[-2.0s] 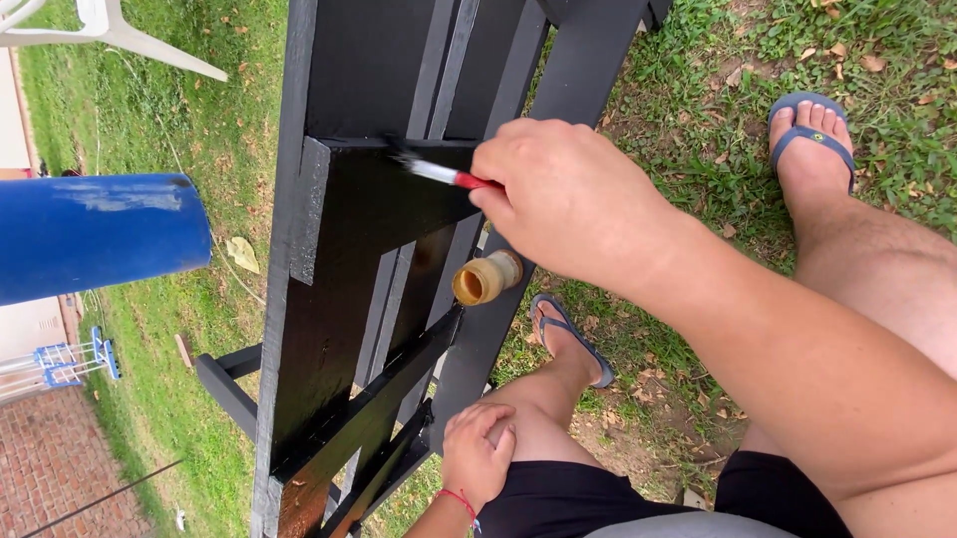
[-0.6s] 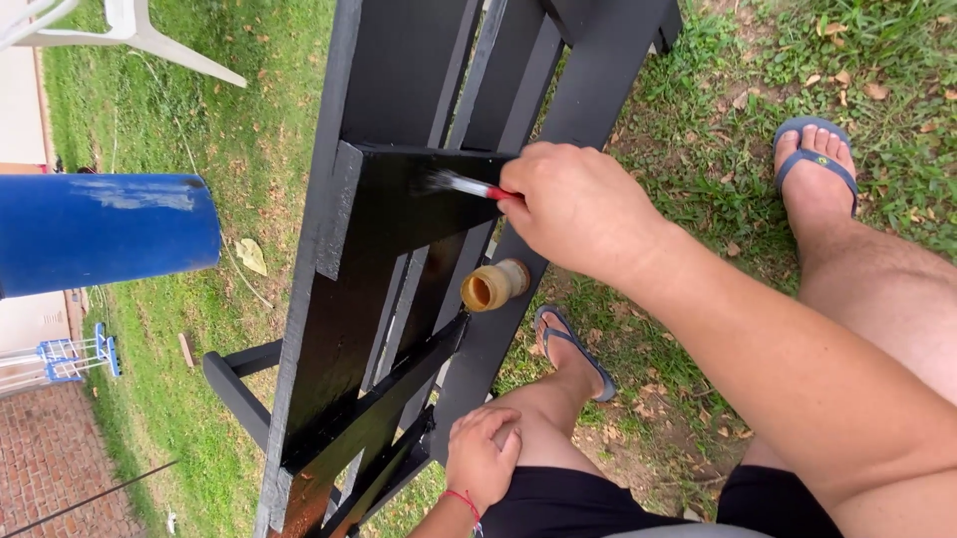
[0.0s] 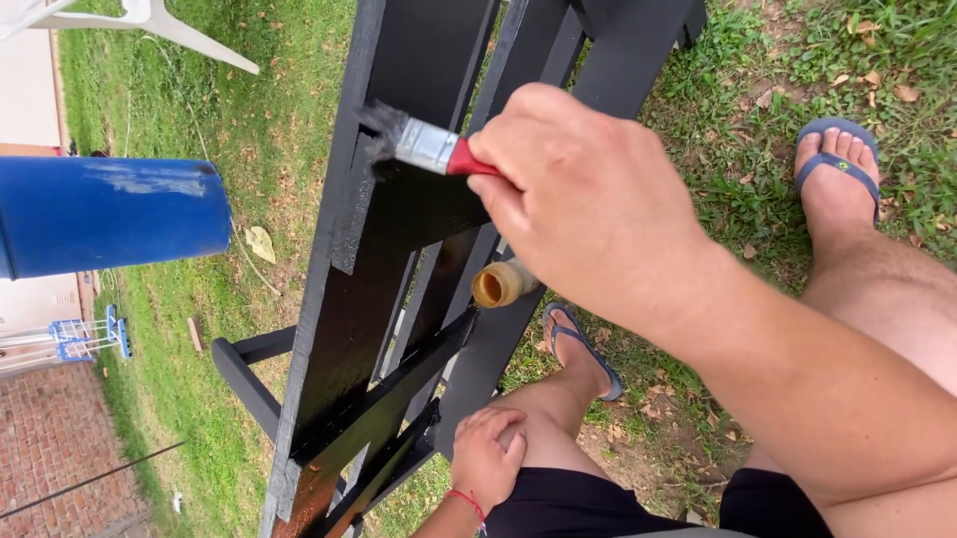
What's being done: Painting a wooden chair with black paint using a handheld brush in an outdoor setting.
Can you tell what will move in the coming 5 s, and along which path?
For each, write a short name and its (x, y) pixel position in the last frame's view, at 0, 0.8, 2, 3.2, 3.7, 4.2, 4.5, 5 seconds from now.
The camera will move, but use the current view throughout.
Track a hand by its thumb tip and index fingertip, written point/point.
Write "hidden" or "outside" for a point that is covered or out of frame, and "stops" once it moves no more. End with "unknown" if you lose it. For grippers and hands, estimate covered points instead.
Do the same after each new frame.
red-handled paintbrush: (464, 155) (505, 107) (537, 51) (546, 206) (562, 218) (569, 172) (560, 188) (558, 228)
left hand: (520, 433)/(525, 420) (520, 430)/(525, 417) (520, 429)/(524, 416) (504, 442)/(509, 429) stops
right hand: (479, 174)/(490, 176) (508, 134)/(519, 113) (545, 40)/(539, 35) (549, 217)/(546, 223) (587, 222)/(575, 223) (580, 182)/(580, 192) (562, 197)/(560, 214) (566, 243)/(571, 252)

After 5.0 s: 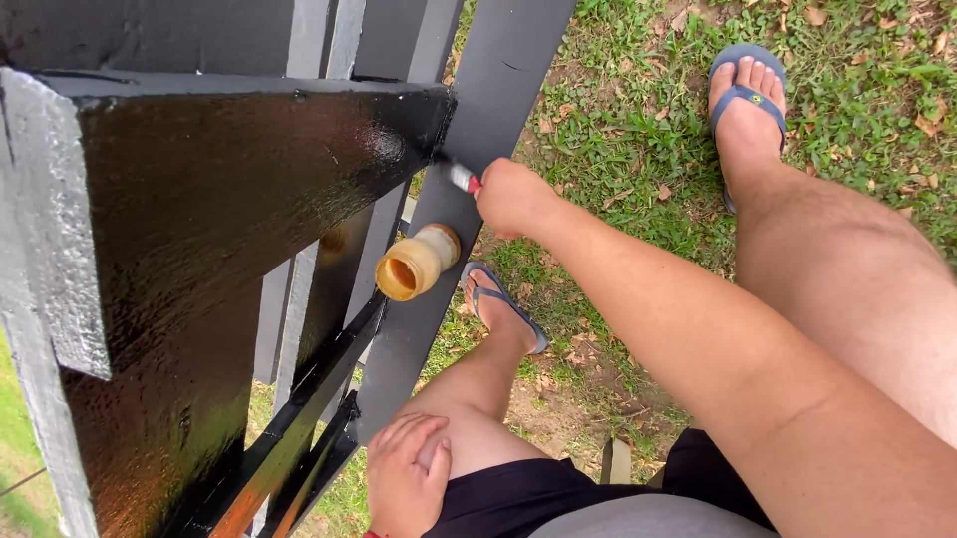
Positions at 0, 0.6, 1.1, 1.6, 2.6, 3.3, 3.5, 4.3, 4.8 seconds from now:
red-handled paintbrush: (474, 185) (445, 187) (467, 195) (467, 192) (474, 195) (566, 252) (605, 302) outside outside
yellowish open jar: (417, 263) (417, 263) (417, 263) (417, 263) (417, 263) (419, 259) (422, 278) (515, 413) (494, 424)
left hand: (440, 441)/(446, 425) (444, 439)/(450, 424) (450, 437)/(455, 421) (452, 437)/(458, 422) (452, 415)/(444, 376) (465, 256)/(409, 243) (466, 270)/(418, 251) (547, 402)/(480, 356) (513, 396)/(446, 372)
right hand: (485, 203)/(492, 214) (467, 209)/(475, 231) (473, 202)/(476, 224) (462, 215)/(489, 210) (472, 204)/(483, 220) (576, 287)/(579, 250) (622, 324)/(617, 334) outside outside

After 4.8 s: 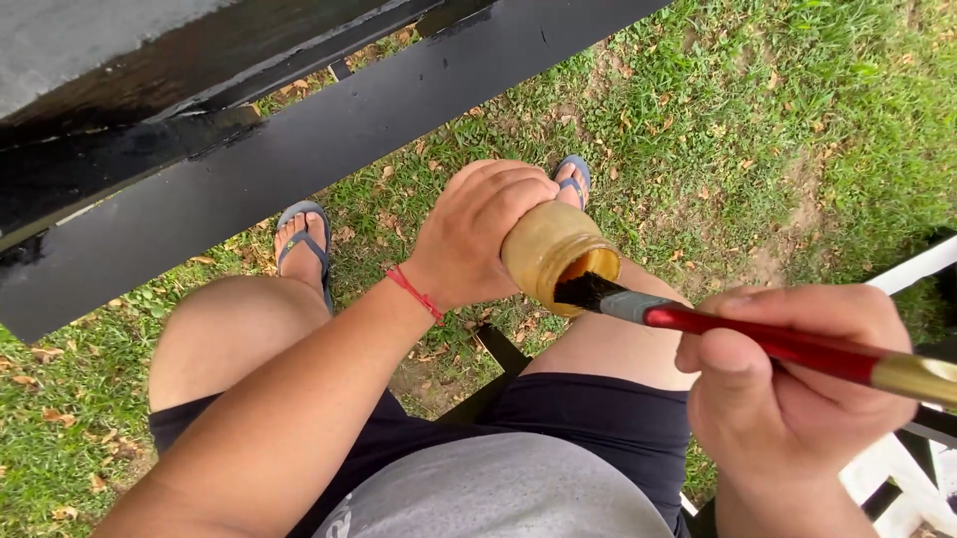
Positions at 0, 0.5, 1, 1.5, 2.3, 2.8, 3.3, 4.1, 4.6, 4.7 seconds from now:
red-handled paintbrush: (703, 324) (673, 299) (685, 306) (723, 298) (628, 136) (516, 73) (519, 63) (525, 60) (545, 78) (539, 74)
yellowish open jar: (558, 256) (557, 257) (558, 252) (557, 248) (510, 195) (501, 180) (520, 179) (533, 179) stops
left hand: (566, 244)/(552, 191) (562, 243)/(555, 193) (566, 245)/(551, 186) (562, 238)/(547, 183) (527, 213)/(494, 146) (503, 211)/(463, 144) (510, 202)/(479, 145) (516, 198)/(485, 146) stops
right hand: (718, 337)/(747, 306) (633, 295)/(666, 281) (678, 306)/(696, 282) (766, 303)/(752, 277) (651, 148)/(639, 127) (534, 84)/(522, 66) (538, 77)/(527, 60) (543, 72)/(534, 53) (554, 87)/(551, 73) (551, 77)/(542, 65)

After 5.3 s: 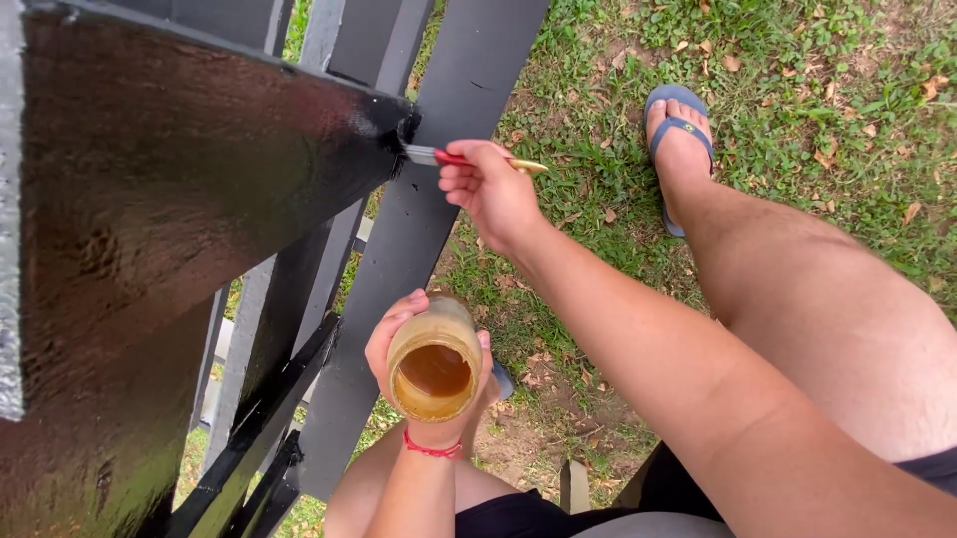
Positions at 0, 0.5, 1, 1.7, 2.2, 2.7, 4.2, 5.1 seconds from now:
red-handled paintbrush: (453, 158) (479, 160) (452, 175) (459, 172) (438, 168) (450, 170) (462, 200) (468, 193)
yellowish open jar: (435, 359) (429, 362) (417, 379) (409, 383) (415, 378) (418, 374) (411, 381) (409, 379)
left hand: (486, 318)/(410, 309) (474, 325)/(403, 316) (465, 337)/(395, 329) (462, 341)/(387, 333) (467, 331)/(393, 322) (473, 328)/(394, 321) (465, 337)/(391, 328) (468, 331)/(387, 325)
right hand: (465, 147)/(448, 147) (502, 145)/(483, 152) (461, 172)/(450, 160) (477, 170)/(457, 159) (453, 170)/(433, 157) (471, 163)/(445, 158) (476, 194)/(457, 187) (486, 187)/(465, 182)

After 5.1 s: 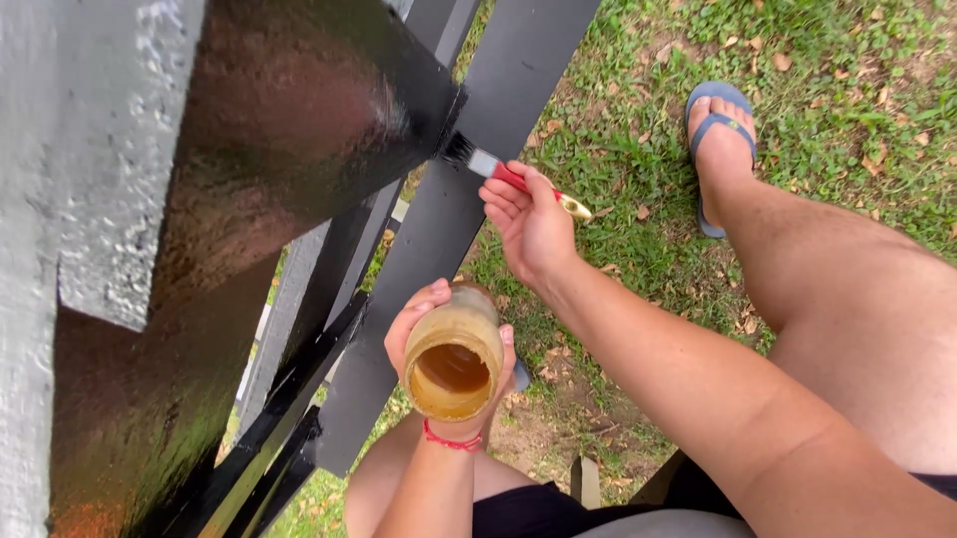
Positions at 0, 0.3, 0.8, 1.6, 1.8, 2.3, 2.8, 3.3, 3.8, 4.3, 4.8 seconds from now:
red-handled paintbrush: (510, 176) (515, 181) (592, 174) (480, 181) (481, 177) (477, 180) (499, 172) (482, 182) (482, 193) (498, 196) (503, 185)
yellowish open jar: (453, 354) (448, 354) (449, 357) (400, 403) (401, 402) (406, 401) (407, 393) (427, 372) (447, 355) (452, 349) (447, 356)
left hand: (513, 311)/(434, 299) (508, 314)/(428, 303) (501, 313)/(424, 307) (449, 360)/(375, 358) (449, 358)/(378, 354) (455, 357)/(381, 350) (461, 367)/(380, 345) (481, 348)/(400, 325) (501, 336)/(422, 309) (507, 329)/(429, 303) (500, 336)/(423, 309)
right hand: (529, 171)/(507, 165) (532, 168)/(514, 168) (647, 167)/(604, 145) (505, 178)/(479, 168) (501, 174)/(480, 166) (485, 176)/(474, 171) (518, 166)/(494, 165) (502, 173)/(477, 174) (496, 179)/(474, 185) (516, 181)/(495, 192) (518, 177)/(501, 181)

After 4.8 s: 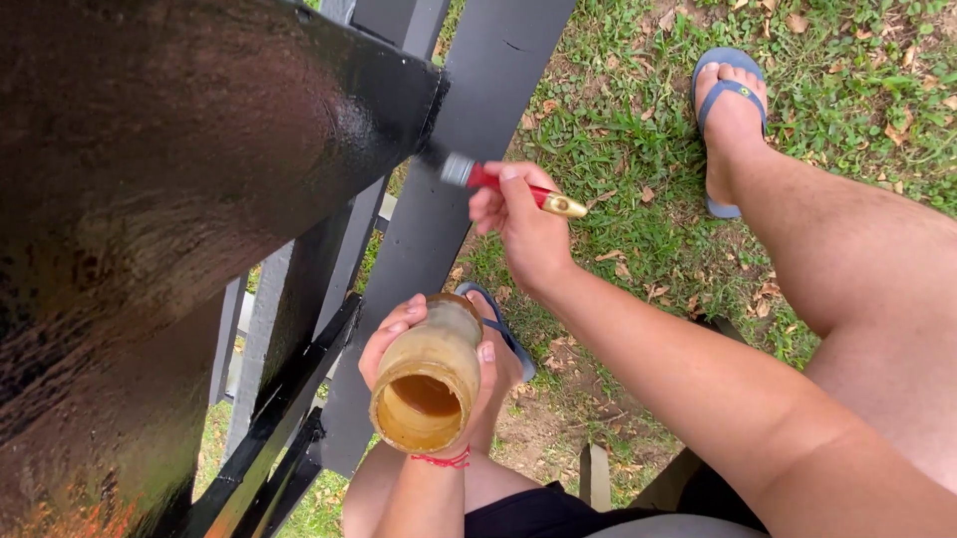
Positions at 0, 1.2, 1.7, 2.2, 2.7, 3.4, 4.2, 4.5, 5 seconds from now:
red-handled paintbrush: (489, 179) (461, 176) (496, 53) (496, 68) (497, 62) (528, 74) (489, 107) (565, 97) (496, 91)
yellowish open jar: (429, 377) (426, 382) (418, 389) (447, 366) (478, 336) (479, 331) (431, 390) (425, 410) (410, 420)
left hand: (486, 351)/(401, 326) (484, 355)/(397, 332) (479, 356)/(388, 337) (509, 342)/(422, 315) (541, 317)/(454, 285) (540, 311)/(454, 281) (495, 363)/(400, 337) (483, 377)/(392, 359) (469, 389)/(372, 372)
right hand: (505, 170)/(487, 175) (468, 164)/(453, 178) (509, 44)/(491, 50) (514, 52)/(492, 61) (501, 48)/(492, 61) (529, 73)/(515, 82) (504, 104)/(491, 102) (645, 100)/(587, 86) (513, 82)/(502, 85)

